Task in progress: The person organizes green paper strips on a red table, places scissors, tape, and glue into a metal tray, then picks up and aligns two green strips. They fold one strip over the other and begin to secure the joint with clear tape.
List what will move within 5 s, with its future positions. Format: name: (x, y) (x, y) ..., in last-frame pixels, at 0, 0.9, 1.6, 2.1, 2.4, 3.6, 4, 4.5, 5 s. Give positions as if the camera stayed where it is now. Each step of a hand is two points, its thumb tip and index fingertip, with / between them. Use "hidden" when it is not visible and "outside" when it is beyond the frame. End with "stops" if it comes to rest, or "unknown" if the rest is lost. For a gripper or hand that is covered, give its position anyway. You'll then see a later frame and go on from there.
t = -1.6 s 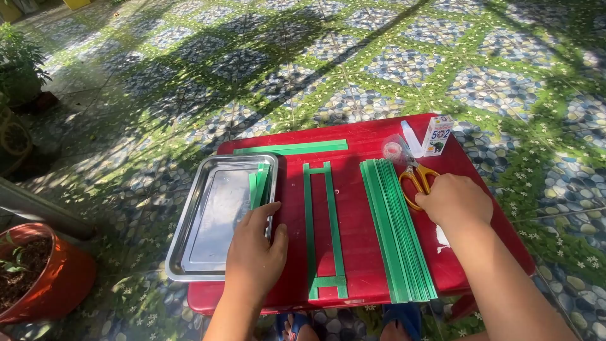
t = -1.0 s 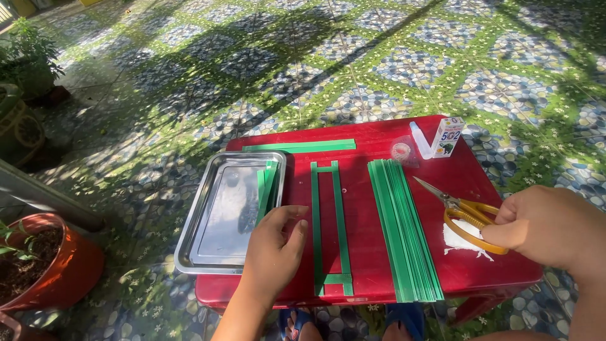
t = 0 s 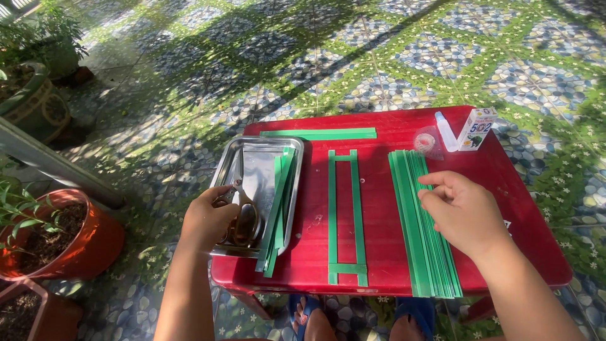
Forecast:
clear plastic protractor: (429, 146) (428, 144) (305, 198) (368, 218) (380, 233) (384, 242) stops
roll of clear tape: (424, 142) (424, 142) (424, 142) (424, 142) (424, 142) (281, 216) hidden hidden hidden
left hand: (232, 215)/(230, 191) (265, 197)/(265, 179) (301, 198)/(303, 205) (345, 217)/(343, 217) (337, 218)/(340, 215) (280, 190)/(287, 195) (227, 208)/(227, 207) (246, 199)/(235, 193) (261, 195)/(258, 189)
right hand: (426, 196)/(420, 182) (436, 161)/(434, 152) (378, 216)/(361, 206) (375, 227)/(376, 237) (381, 241)/(391, 239) (406, 158)/(403, 151) (435, 160)/(443, 150) (442, 162)/(447, 160) (437, 159)/(442, 157)

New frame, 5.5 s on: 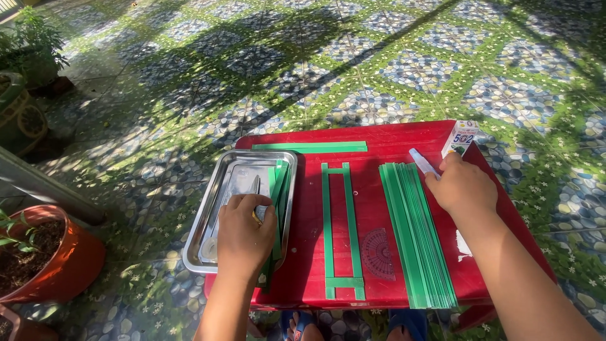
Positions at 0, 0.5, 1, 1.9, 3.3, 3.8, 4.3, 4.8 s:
yellow-handled scissors: (247, 217) (247, 217) (247, 217) (247, 217) (247, 217) (247, 217) (247, 217) (249, 229)
small glue tube: (423, 164) (325, 218) (203, 202) (203, 212) (203, 212) (203, 212) hidden hidden
502 glue box: (460, 139) (460, 139) (460, 139) (462, 141) (250, 194) (246, 193) (246, 193) (250, 201)
metal tray: (241, 210) (241, 210) (241, 210) (241, 210) (241, 210) (241, 210) (237, 212) (251, 216)
small bunch of green strips: (277, 213) (277, 213) (277, 213) (277, 213) (277, 213) (277, 213) (277, 213) (263, 236)
left hand: (266, 209)/(270, 204) (326, 211)/(331, 221) (209, 207)/(200, 213) (293, 212)/(285, 190) (260, 200)/(249, 214) (247, 190)/(245, 184) (212, 199)/(228, 190) (174, 202)/(194, 190)
right hand: (428, 174)/(444, 170) (342, 237)/(334, 234) (394, 196)/(389, 188) (444, 161)/(445, 139) (347, 244)/(332, 223) (330, 237)/(321, 226) (273, 222)/(289, 210) (292, 216)/(300, 212)

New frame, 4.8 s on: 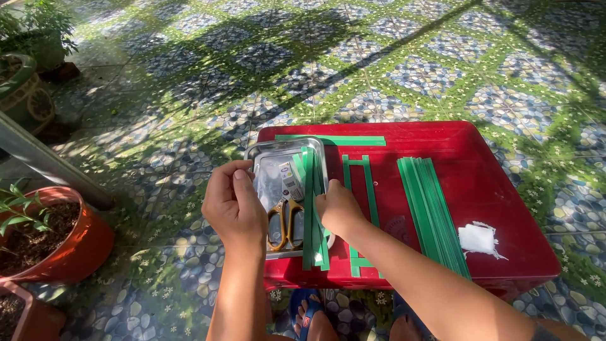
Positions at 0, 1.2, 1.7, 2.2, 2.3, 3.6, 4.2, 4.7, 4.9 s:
yellow-handled scissors: (286, 208) (428, 220) (399, 242) (407, 237) (406, 237) (400, 244) (408, 237) stops
roll of clear tape: hidden (396, 252) (366, 280) (372, 271) (371, 272) (367, 278) (375, 276) stops
small glue tube: hidden (318, 176) (360, 194) (362, 216) (363, 219) hidden (361, 235) (371, 232) (372, 231)
502 glue box: (291, 181) (413, 195) (381, 218) (397, 211) (396, 213) (393, 201) (365, 205) (378, 203) (366, 204)
metal tray: (286, 197) (429, 208) (400, 228) (408, 223) (406, 224) (399, 229) (406, 228) stops
small bunch of green strips: (313, 208) (487, 222) (451, 244) (457, 238) (457, 239) (453, 243) (458, 239) stops
left hand: (233, 174)/(250, 165) (314, 183)/(313, 189) (381, 206)/(346, 180) (379, 238)/(353, 203) (375, 231)/(353, 201) (377, 212)/(377, 188) (357, 217)/(362, 181) (362, 213)/(373, 181) (352, 210)/(359, 178)
right hand: (323, 199)/(327, 197) (477, 211)/(495, 216) (447, 230)/(440, 234) (453, 228)/(446, 231) (452, 228)/(445, 232) (443, 230)/(438, 238) (451, 229)/(446, 239) stops

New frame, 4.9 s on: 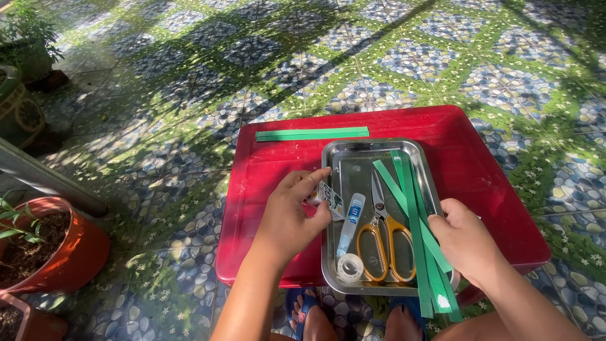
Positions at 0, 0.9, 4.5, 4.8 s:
yellow-handled scissors: (383, 227) (389, 219) hidden (523, 276)
roll of clear tape: (350, 267) (354, 255) hidden hidden
small glue tube: (350, 224) (361, 215) hidden hidden
502 glue box: (328, 199) (330, 192) hidden (532, 285)
metal tray: (384, 216) (390, 208) (544, 286) (544, 286)
small bunch of green strips: (418, 232) (424, 226) (543, 298) (543, 298)
left hand: (323, 205)/(330, 171) (323, 205)/(309, 165) (274, 205)/(278, 201) (324, 204)/(326, 200)
right hand: (434, 216)/(428, 226) (441, 211)/(434, 221) (518, 255)/(523, 262) (557, 202)/(555, 203)

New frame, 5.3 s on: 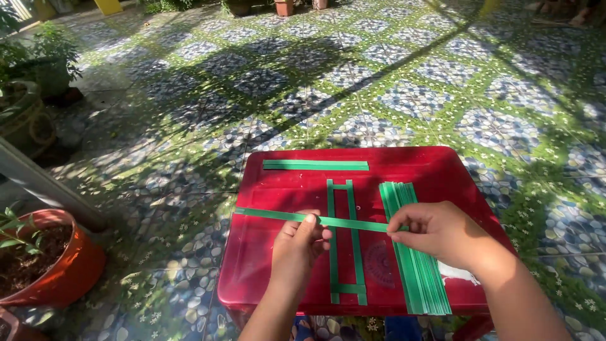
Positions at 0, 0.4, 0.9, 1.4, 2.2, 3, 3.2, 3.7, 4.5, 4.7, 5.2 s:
green paper strip: (317, 220) (331, 206) (347, 205) (355, 205) (376, 196) (372, 199) stops
left hand: (314, 217)/(319, 216) (319, 205)/(328, 202) (334, 208)/(339, 204) (332, 208)/(336, 201) (304, 197)/(312, 191) (300, 196)/(314, 194) (302, 196)/(316, 197) (304, 198)/(320, 200) (307, 198)/(317, 222) stops
right hand: (396, 236)/(391, 236) (431, 202)/(416, 194) (419, 201)/(410, 200) (429, 198)/(415, 199) (445, 191)/(427, 190) (440, 192)/(421, 191) (441, 192)/(422, 191) stops

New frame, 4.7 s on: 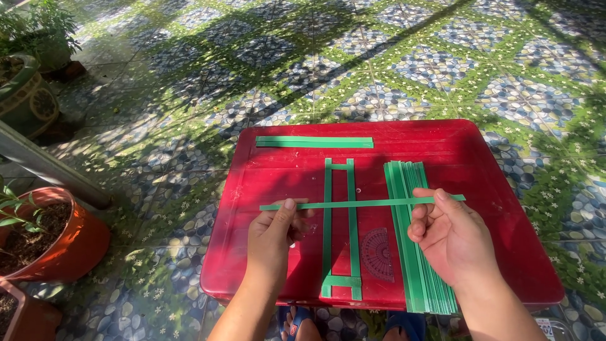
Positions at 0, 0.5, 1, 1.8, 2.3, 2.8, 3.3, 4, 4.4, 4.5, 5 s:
green paper strip: (362, 203) (361, 204) (364, 205) (368, 201) (368, 204) (368, 201) (406, 185) (432, 181) (430, 184) (427, 187) (381, 227)
green paper strip: (314, 145) (314, 145) (314, 145) (314, 145) (314, 145) (314, 145) (314, 145) (311, 154) (298, 169) (301, 169) (358, 208)
left hand: (291, 201)/(303, 227) (290, 201)/(304, 224) (294, 204)/(308, 207) (294, 204)/(307, 195) (293, 203)/(308, 198) (294, 203)/(307, 195) (326, 215)/(328, 206) (304, 159)/(297, 150) (287, 173)/(285, 170) (289, 178)/(287, 174) (327, 228)/(329, 224)
right hand: (440, 193)/(417, 193) (438, 193)/(416, 193) (439, 195)/(418, 192) (440, 195)/(421, 191) (437, 202)/(423, 195) (438, 203)/(421, 197) (454, 184)/(442, 182) (492, 178)/(472, 173) (487, 179)/(465, 177) (478, 181)/(456, 178) (404, 214)/(379, 211)

